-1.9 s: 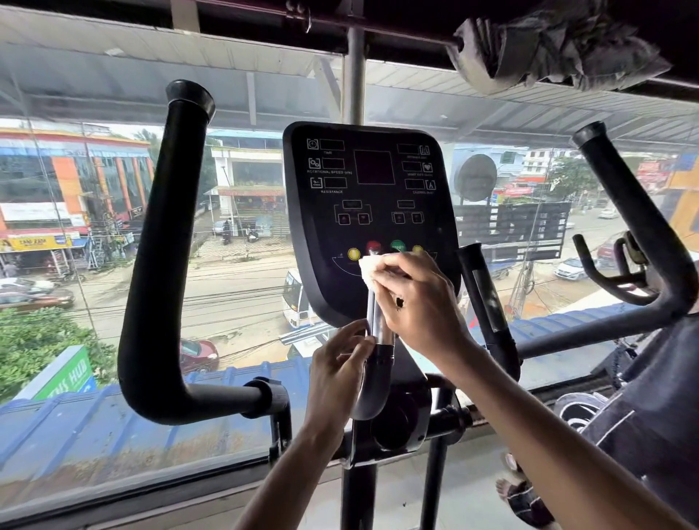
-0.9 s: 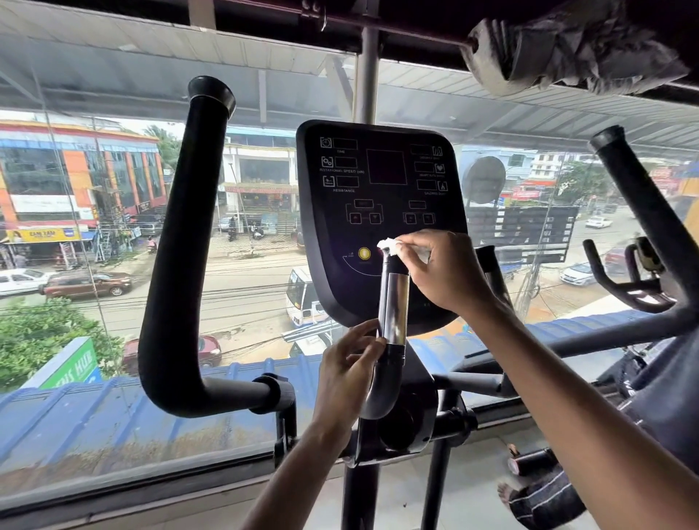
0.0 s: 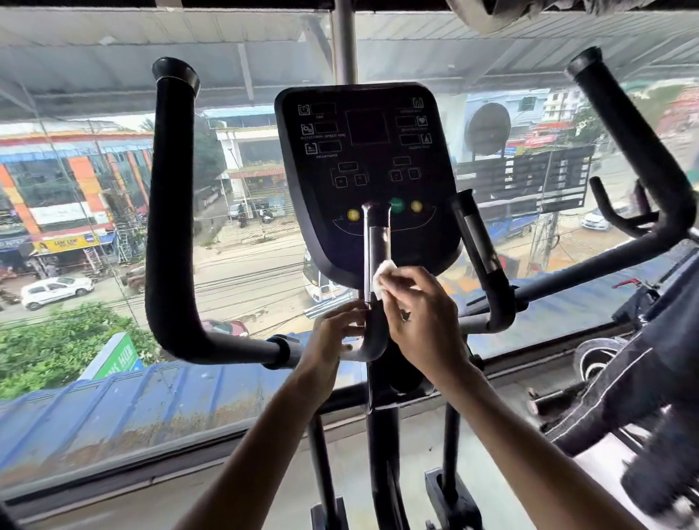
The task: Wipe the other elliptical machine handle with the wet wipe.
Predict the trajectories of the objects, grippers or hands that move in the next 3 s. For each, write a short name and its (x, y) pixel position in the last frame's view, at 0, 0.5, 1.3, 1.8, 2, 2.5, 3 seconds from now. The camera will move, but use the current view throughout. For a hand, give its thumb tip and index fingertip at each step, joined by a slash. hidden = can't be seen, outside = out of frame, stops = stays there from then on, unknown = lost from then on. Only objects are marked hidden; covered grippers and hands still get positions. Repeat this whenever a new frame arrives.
white wet wipe: (383, 275) (374, 314) (369, 345) (367, 357) (367, 352) (353, 358) (353, 364)
left hand: (362, 318)/(377, 310) (352, 297)/(379, 312) (372, 302)/(377, 312) (377, 317)/(380, 311) (373, 325)/(377, 314) (368, 337)/(369, 343) (368, 338)/(367, 348)
right hand: (386, 293)/(382, 277) (372, 333)/(372, 308) (369, 355)/(370, 347) (364, 364)/(364, 358) (356, 359)/(356, 355) (344, 359)/(344, 355) (349, 373)/(353, 365)

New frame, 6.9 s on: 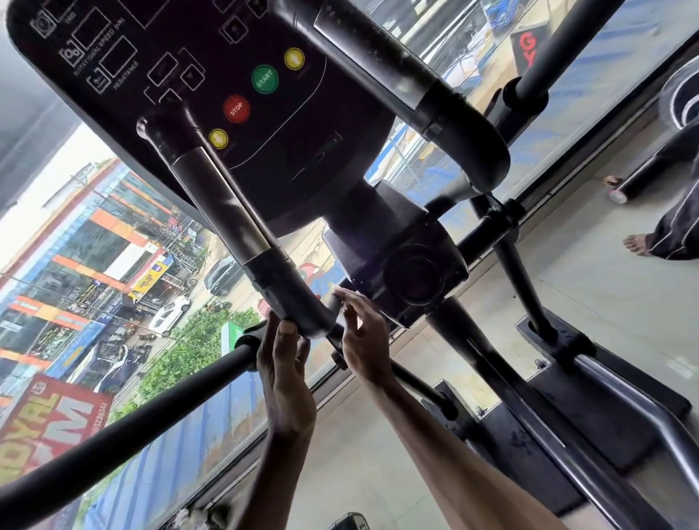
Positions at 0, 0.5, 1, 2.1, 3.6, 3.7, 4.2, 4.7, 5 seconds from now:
white wet wipe: hidden hidden (333, 293) hidden (323, 289) (306, 276) (287, 249) (290, 245) (260, 217)

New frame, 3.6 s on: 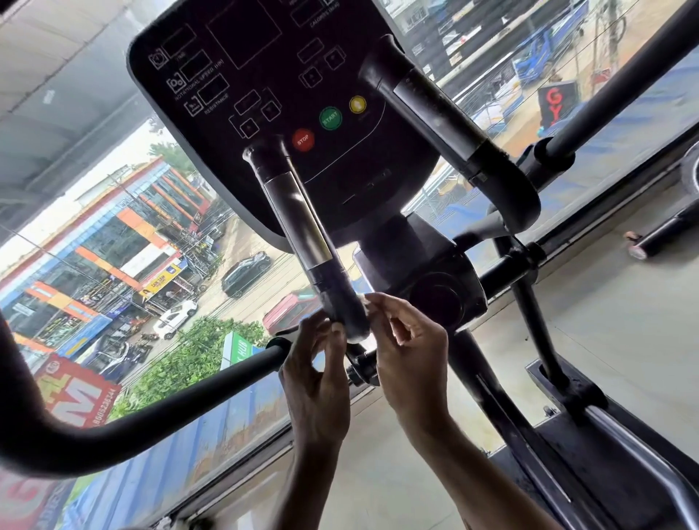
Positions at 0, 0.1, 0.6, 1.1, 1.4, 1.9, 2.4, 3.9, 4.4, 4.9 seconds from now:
white wet wipe: (365, 301) (354, 287) (343, 261) (345, 258) (328, 232) (300, 175) (284, 172) (289, 251) (320, 315) (331, 335)
left hand: (337, 325)/(346, 318) (339, 325)/(346, 318) (327, 311)/(322, 285) (308, 288)/(306, 266) (305, 287)/(308, 265) (302, 279)/(306, 270) (298, 277)/(302, 274) (318, 338)/(332, 325) (340, 345)/(341, 325) (344, 348)/(339, 321)
right hand: (373, 309)/(366, 297) (367, 301)/(360, 287) (358, 283)/(355, 267) (348, 261)/(336, 252) (338, 232)/(327, 216) (305, 185)/(296, 162) (298, 176)/(287, 159) (283, 249)/(298, 248) (325, 312)/(326, 303) (341, 345)/(332, 325)

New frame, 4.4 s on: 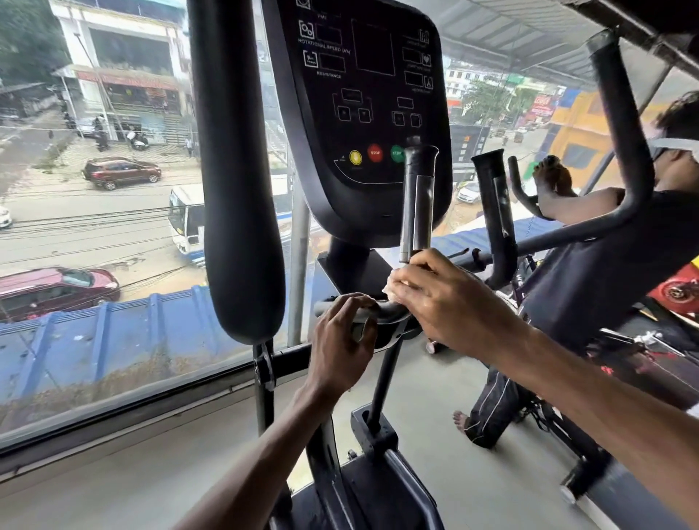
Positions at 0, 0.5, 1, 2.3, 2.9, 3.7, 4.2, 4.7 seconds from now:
white wet wipe: (391, 290) (382, 309) (375, 309) (355, 361) (335, 326) (370, 302) (374, 304) (360, 303)
left hand: (369, 322)/(377, 307) (357, 328)/(368, 303) (347, 327)/(362, 303) (355, 356)/(352, 363) (333, 324)/(335, 325) (356, 329)/(368, 294) (355, 334)/(368, 297) (352, 333)/(361, 294)
right hand: (409, 288)/(396, 282) (394, 320)/(386, 302) (389, 308)/(381, 296) (361, 362)/(364, 353) (386, 351)/(385, 341) (388, 337)/(385, 316) (389, 321)/(386, 313) (390, 318)/(387, 317)

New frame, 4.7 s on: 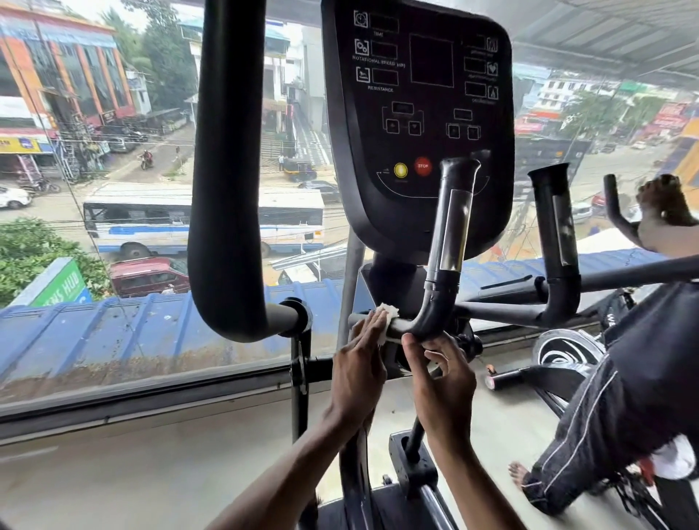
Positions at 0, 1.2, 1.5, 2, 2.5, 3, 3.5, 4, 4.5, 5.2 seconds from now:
white wet wipe: (386, 318) (386, 319) (376, 323) (389, 320) (356, 320) (357, 318) (355, 317) hidden hidden (412, 315)
left hand: (375, 348)/(387, 309) (367, 348)/(392, 312) (362, 347)/(373, 309) (375, 345)/(387, 316) (346, 351)/(361, 314) (346, 354)/(365, 312) (340, 331)/(361, 310) (340, 334)/(360, 315) (342, 334)/(361, 311) (403, 314)/(409, 307)
right hand: (411, 338)/(412, 337) (417, 339)/(415, 337) (406, 340)/(418, 333) (388, 340)/(416, 328) (383, 338)/(409, 319) (384, 337)/(401, 323) (386, 335)/(398, 325) (387, 336)/(401, 326) (388, 335)/(402, 325) (449, 337)/(436, 321)

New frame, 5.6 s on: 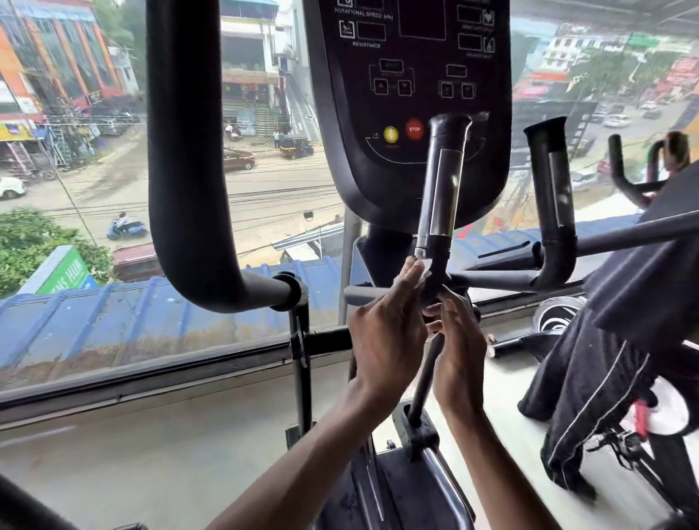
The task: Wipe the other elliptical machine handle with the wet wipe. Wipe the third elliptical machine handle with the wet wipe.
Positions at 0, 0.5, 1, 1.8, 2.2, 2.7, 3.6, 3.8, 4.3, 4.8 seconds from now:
white wet wipe: (422, 269) (427, 267) (426, 260) (399, 290) (420, 266) (391, 285) (333, 297) (347, 319) (420, 379) (481, 433)
left hand: (410, 284)/(416, 261) (423, 279)/(422, 258) (424, 261)/(421, 267) (393, 305)/(398, 301) (413, 272)/(416, 270) (371, 303)/(379, 293) (345, 299)/(344, 295) (353, 315)/(350, 314) (417, 368)/(424, 374) (489, 432)/(482, 440)
right hand: (449, 303)/(427, 287) (448, 307)/(426, 286) (451, 305)/(426, 285) (441, 308)/(425, 290) (438, 308)/(430, 284) (439, 310)/(427, 289) (420, 315)/(421, 292) (421, 323)/(421, 302) (414, 382)/(426, 370) (488, 439)/(496, 452)

